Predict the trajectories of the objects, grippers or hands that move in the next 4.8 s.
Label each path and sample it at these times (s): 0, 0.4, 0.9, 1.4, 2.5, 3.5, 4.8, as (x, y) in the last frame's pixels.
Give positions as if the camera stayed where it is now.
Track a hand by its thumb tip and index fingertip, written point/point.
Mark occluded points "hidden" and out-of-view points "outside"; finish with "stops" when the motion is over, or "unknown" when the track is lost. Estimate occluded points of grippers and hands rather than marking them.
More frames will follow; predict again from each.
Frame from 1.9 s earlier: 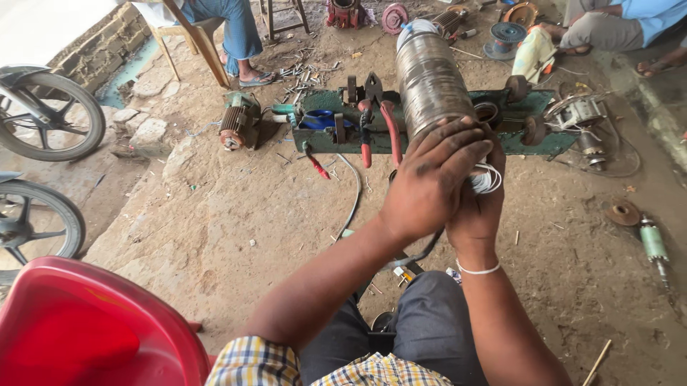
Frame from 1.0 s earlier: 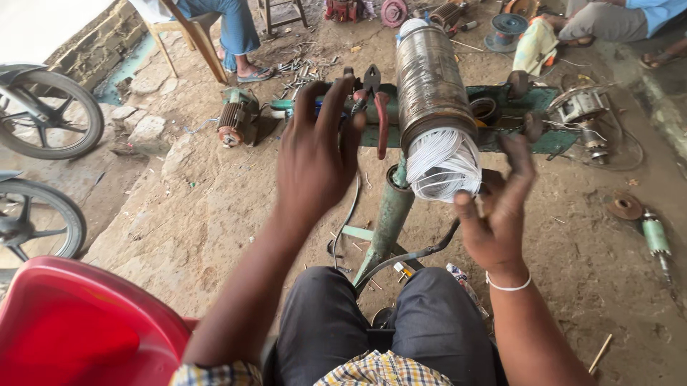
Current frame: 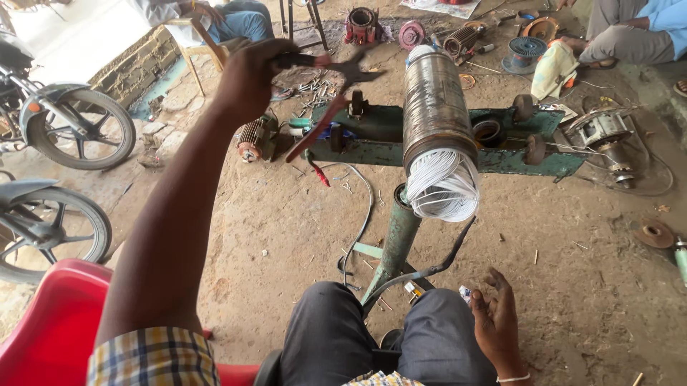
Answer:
red-handled pliers: (333, 80) (326, 95) (341, 127) (344, 128) (344, 128) hidden hidden
blue-handled scissors: (320, 133) (320, 133) hidden hidden (278, 135) (336, 118) (328, 125)
left hand: (293, 51)/(309, 42) (295, 35)/(324, 48) (327, 121)/(345, 111) (316, 125)/(330, 107) (259, 124)/(264, 100) (306, 96)/(319, 84) (454, 198)/(491, 169)
right hand: (477, 293)/(492, 271) (475, 296)/(487, 275) (472, 290)/(479, 273) (472, 300)/(479, 282) (462, 304)/(462, 291) (467, 308)/(468, 299) (448, 203)/(464, 177)

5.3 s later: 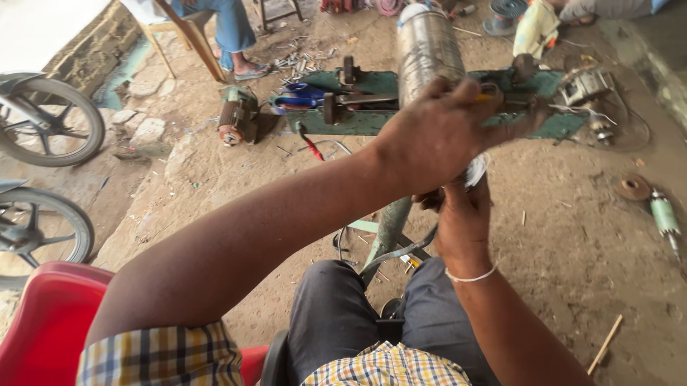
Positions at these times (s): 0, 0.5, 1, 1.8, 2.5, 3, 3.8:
steel motor stator with white windings: (432, 71) (427, 78) (426, 78) (428, 80) (427, 80) stops
left hand: (465, 153)/(512, 130) (454, 154)/(481, 145) (431, 163)/(424, 115) (435, 182)/(440, 141) (438, 170)/(449, 147) (419, 209)/(430, 175) (431, 193)/(434, 168)
right hand: (450, 165)/(441, 163) (437, 160)/(438, 152) (441, 165)/(456, 81) (448, 182)/(474, 154) (458, 169)/(467, 129) (458, 165)/(454, 132) (455, 168)/(445, 135)

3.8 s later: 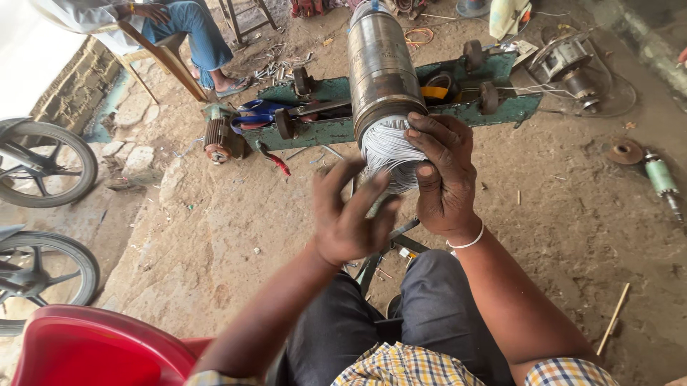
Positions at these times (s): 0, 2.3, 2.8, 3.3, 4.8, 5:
blue plastic ribbon: hidden (434, 282) (511, 270) (474, 289) (453, 220) (435, 212)
right hand: (420, 165)/(408, 132) (464, 279)/(453, 273) (536, 274)/(524, 261) (546, 261)/(532, 255) (425, 170)/(441, 145) (415, 168)/(431, 128)

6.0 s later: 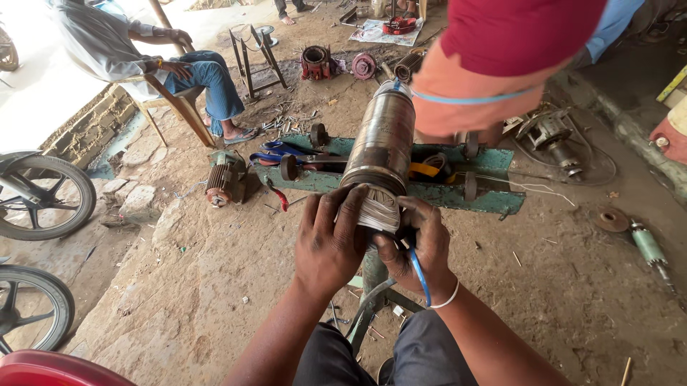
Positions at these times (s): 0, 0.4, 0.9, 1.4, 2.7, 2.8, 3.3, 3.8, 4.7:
blue plastic ribbon: (420, 273) (458, 244) (406, 166) (391, 207) (380, 196) (420, 279) (418, 275) (416, 265) (412, 246)
left hand: (366, 223)/(360, 184) (356, 227)/(349, 185) (355, 223)/(364, 176) (356, 229)/(363, 189) (347, 227)/(344, 181) (348, 224)/(345, 180) (362, 221)/(365, 183) (366, 220)/(368, 183) (362, 229)/(362, 187)
right hand: (377, 238)/(403, 199) (427, 224)/(412, 187) (396, 167)/(403, 151) (392, 222)/(375, 190) (395, 197)/(391, 185) (392, 197)/(384, 188) (393, 200)/(387, 182) (396, 269)/(401, 252) (403, 188)/(390, 178)

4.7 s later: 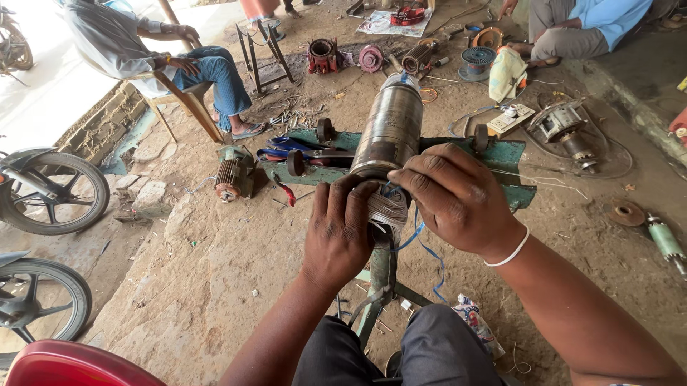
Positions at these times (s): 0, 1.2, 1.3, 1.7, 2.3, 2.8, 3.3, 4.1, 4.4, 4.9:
blue plastic ribbon: (421, 238) (422, 248) (422, 247) (426, 247) (427, 240) (434, 238) (429, 218) (401, 265) (408, 227) (407, 227)
left hand: (370, 222)/(370, 179) (375, 221)/(368, 178) (377, 223)/(371, 179) (377, 213)/(380, 178) (383, 209)/(391, 175) (387, 209)/(392, 174) (394, 212)/(395, 174) (401, 216)/(414, 180) (396, 214)/(414, 179) (395, 210)/(413, 179)
right hand: (412, 180)/(399, 169) (409, 197)/(386, 182) (405, 190)/(386, 170) (402, 192)/(388, 161) (421, 182)/(418, 160) (459, 212)/(468, 203) (410, 234)/(414, 224) (405, 316)/(413, 289) (438, 193)/(447, 171) (449, 197)/(446, 199)

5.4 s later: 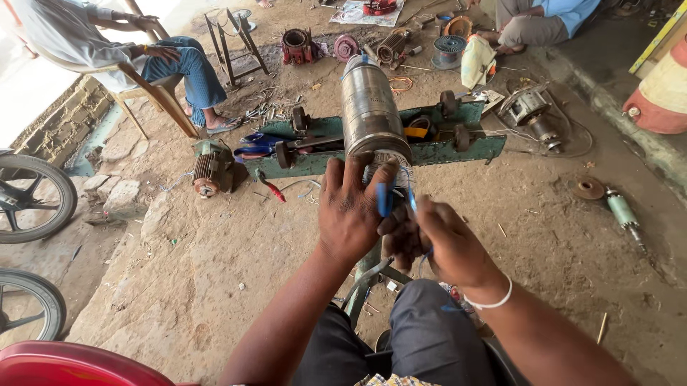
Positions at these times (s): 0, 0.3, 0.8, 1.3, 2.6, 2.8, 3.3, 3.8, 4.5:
blue plastic ribbon: (401, 202) (409, 221) (411, 209) (412, 196) (403, 189) (399, 199) (404, 181) (413, 188) (408, 190)
left hand: (388, 192)/(393, 156) (391, 197)/(394, 157) (391, 193)/(390, 156) (394, 186)/(398, 150) (398, 183)/(402, 148) (401, 186)/(402, 149) (404, 189)/(410, 150) (397, 184)/(404, 155) (406, 191)/(412, 160)
right hand: (430, 198)/(392, 233) (396, 209)/(388, 228) (405, 229)/(403, 236) (406, 219)/(412, 231) (405, 207)/(405, 233) (402, 216)/(390, 241) (411, 206)/(396, 197) (437, 188)/(397, 197) (437, 188)/(422, 190)

